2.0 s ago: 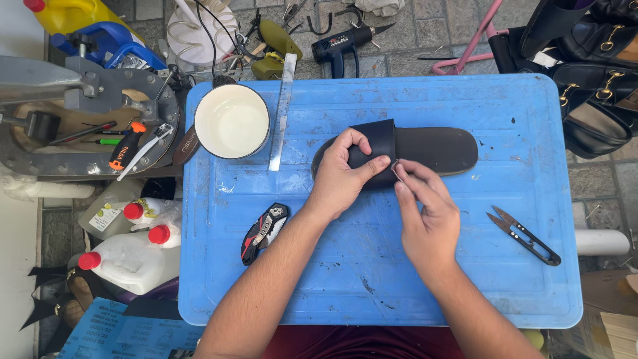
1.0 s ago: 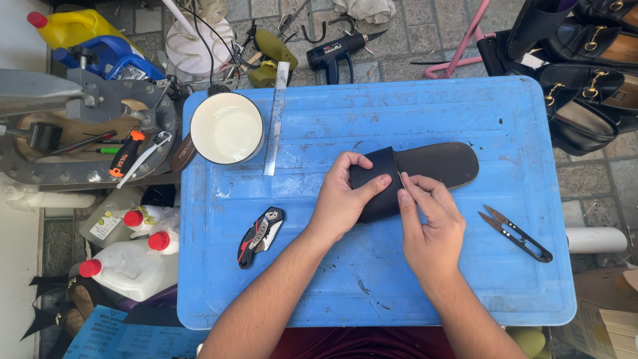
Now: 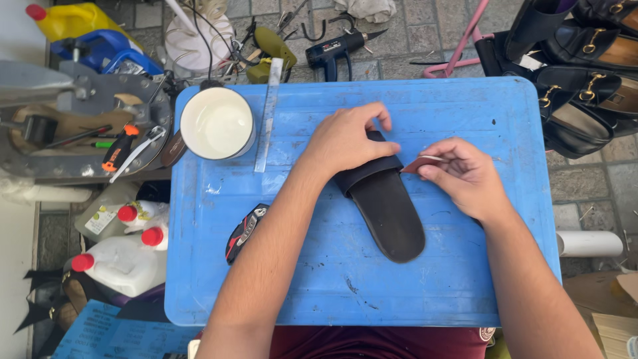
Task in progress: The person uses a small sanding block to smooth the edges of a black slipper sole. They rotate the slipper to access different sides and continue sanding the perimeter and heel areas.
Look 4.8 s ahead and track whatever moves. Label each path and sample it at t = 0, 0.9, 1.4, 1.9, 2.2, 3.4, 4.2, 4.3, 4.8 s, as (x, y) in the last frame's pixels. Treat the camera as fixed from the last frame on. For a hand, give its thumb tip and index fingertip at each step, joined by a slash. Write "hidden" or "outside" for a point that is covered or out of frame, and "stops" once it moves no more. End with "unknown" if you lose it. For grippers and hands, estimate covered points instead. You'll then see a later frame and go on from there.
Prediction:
black slide slipper: (377, 195) (382, 191) (380, 193) (382, 187) (391, 202) (394, 217) (414, 171) (409, 168) (365, 162)
small reddish-brown sanding block: (419, 165) (406, 167) (391, 171) (444, 168) (460, 170) (456, 180) (483, 160) (477, 163) (446, 164)
left hand: (398, 152)/(382, 130) (405, 151)/(384, 135) (403, 151)/(386, 137) (367, 201)/(365, 155) (370, 179)/(367, 147) (384, 180)/(381, 158) (377, 199)/(378, 155) (419, 218)/(392, 153) (390, 186)/(358, 141)
right hand: (425, 171)/(426, 157) (407, 169)/(409, 162) (393, 177)/(397, 167) (448, 166)/(449, 164) (445, 190)/(446, 172) (405, 179)/(442, 172) (448, 146)/(461, 157) (446, 147)/(455, 157) (418, 168)/(431, 164)

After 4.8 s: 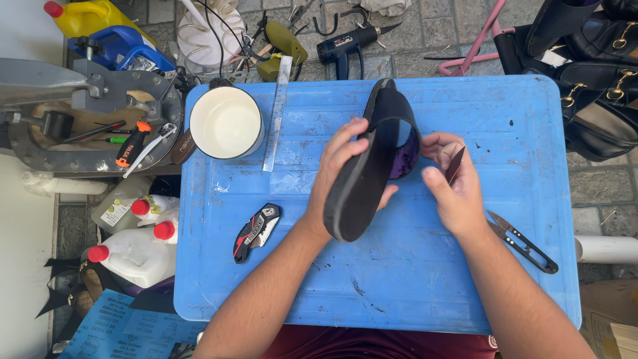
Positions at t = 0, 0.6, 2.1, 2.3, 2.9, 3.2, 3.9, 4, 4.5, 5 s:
black slide slipper: (371, 162) (384, 166) (392, 171) (386, 167) (386, 165) (384, 166) (391, 168) (392, 169) (388, 168) (327, 141)
small reddish-brown sanding block: (455, 166) (446, 155) (438, 143) (439, 145) (438, 141) (451, 149) (442, 145) (441, 145) (440, 142) (451, 143)
left hand: (396, 187)/(364, 141) (400, 201)/(387, 170) (403, 202)/(397, 173) (398, 197)/(384, 164) (399, 195)/(389, 162) (396, 195)/(386, 162) (399, 196)/(396, 167) (401, 198)/(398, 168) (399, 197)/(394, 165) (342, 155)/(314, 100)
right hand: (426, 169)/(440, 165) (445, 156)/(455, 146) (426, 139)/(431, 140) (431, 143)/(436, 141) (425, 142)/(433, 139) (435, 145)/(444, 145) (427, 143)/(436, 140) (427, 144)/(434, 142) (431, 142)/(435, 139) (453, 142)/(455, 135)

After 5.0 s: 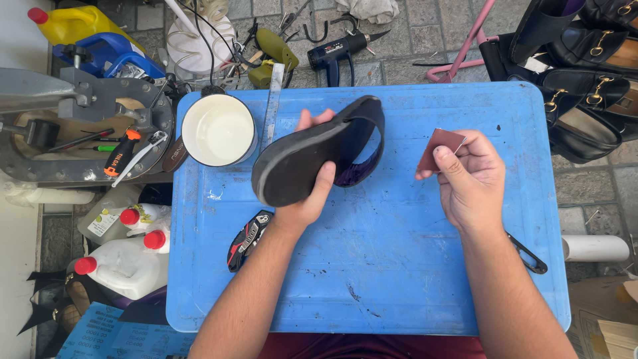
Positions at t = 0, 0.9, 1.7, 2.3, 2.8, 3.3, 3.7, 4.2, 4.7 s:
black slide slipper: (319, 150) (349, 100) (339, 160) (349, 178) (359, 179) stops
small reddish-brown sanding block: (440, 150) (441, 146) (386, 151) (394, 172) (387, 184) (379, 186) (384, 184) (376, 184) (385, 183)
left hand: (334, 163)/(305, 109) (385, 154)/(374, 148) (361, 211)/(312, 188) (363, 203)/(348, 185) (380, 212)/(356, 193) (378, 210)/(363, 186) stops
right hand: (442, 149)/(444, 142) (446, 140)/(432, 136) (385, 139)/(377, 151) (399, 177)/(392, 167) (393, 188)/(384, 179) stops

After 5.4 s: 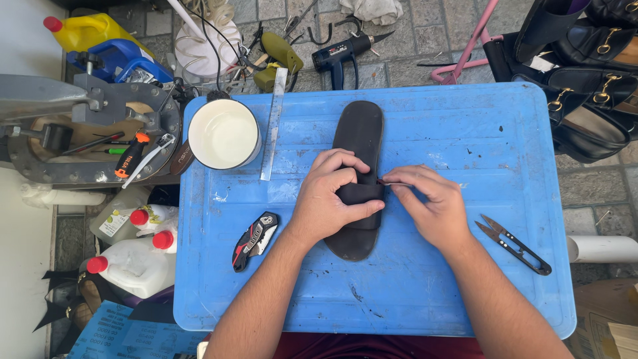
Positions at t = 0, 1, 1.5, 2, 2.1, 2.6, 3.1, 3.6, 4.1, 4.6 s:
black slide slipper: (358, 179) (355, 181) (356, 182) (358, 183) (359, 183) (356, 182) (356, 182) (345, 152) (381, 144) (359, 162)
small reddish-brown sanding block: (390, 182) (370, 189) (372, 188) (381, 188) (380, 188) (370, 188) (374, 188) (421, 192) (445, 180) (434, 187)
left hand: (379, 210)/(360, 190) (379, 208)/(364, 186) (379, 209)/(360, 192) (379, 212)/(356, 195) (381, 212)/(355, 197) (379, 209)/(360, 192) (380, 211)/(359, 193) (380, 187)/(344, 184) (375, 227)/(338, 144) (390, 230)/(377, 175)
right hand: (395, 186)/(389, 179) (380, 194)/(374, 182) (379, 194)/(373, 182) (389, 193)/(383, 181) (388, 193)/(382, 181) (380, 196)/(374, 184) (382, 194)/(376, 182) (422, 179)/(414, 182) (400, 212)/(426, 182) (395, 215)/(425, 185)

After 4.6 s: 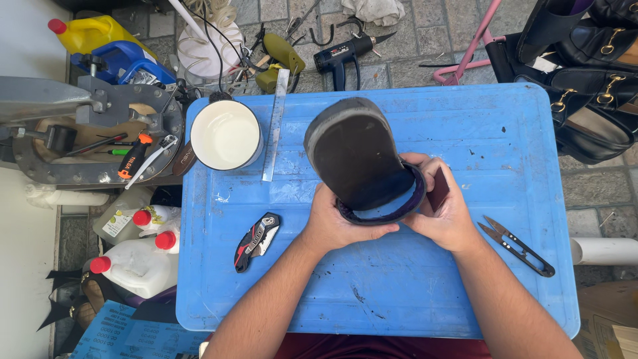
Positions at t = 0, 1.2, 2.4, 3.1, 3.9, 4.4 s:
black slide slipper: (363, 164) (357, 170) (360, 204) (360, 204) (364, 207) (359, 204)
small reddish-brown sanding block: (438, 188) (434, 193) (422, 181) (413, 187) (412, 193) (412, 185)
left hand: (394, 232)/(380, 176) (359, 188)/(351, 167) (375, 201)/(373, 177) (374, 197)/(374, 175) stops
right hand: (399, 216)/(428, 187) (436, 186)/(431, 188) (424, 184)/(420, 174) (407, 189)/(414, 183) (405, 193)/(408, 190) (405, 187)/(405, 179)

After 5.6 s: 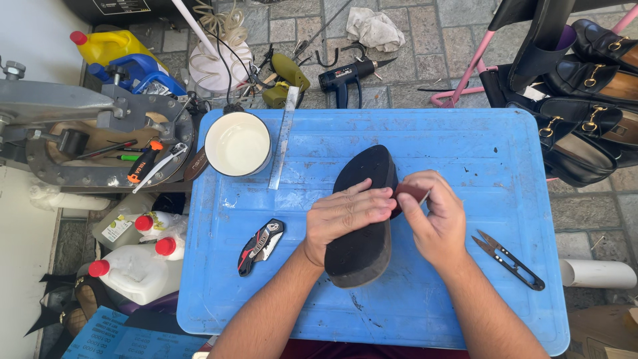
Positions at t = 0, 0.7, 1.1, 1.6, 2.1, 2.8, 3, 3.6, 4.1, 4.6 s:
black slide slipper: (361, 219) (357, 222) (328, 196) (321, 193) (310, 183) (322, 195) (314, 184) (317, 189) (312, 182) (312, 181)
small reddish-brown sanding block: (412, 193) (415, 189) (405, 214) (379, 170) (378, 191) (374, 162) (388, 183) (377, 172) (378, 193) (386, 209)
left hand: (377, 236)/(387, 212) (374, 247)/(382, 211) (335, 203)/(320, 181) (340, 199)/(331, 179) (335, 187)/(326, 171) (345, 200)/(335, 179) (337, 189)/(326, 171) (343, 192)/(331, 174) (337, 186)/(324, 168) (335, 185)/(324, 169)
right hand: (403, 195)/(405, 190) (407, 189)/(410, 181) (403, 217)/(402, 210) (380, 168)/(376, 169) (373, 192)/(375, 188) (371, 163)/(373, 163) (383, 183)/(387, 180) (371, 174)/(377, 172) (374, 194)/(378, 191) (384, 212)/(386, 211)

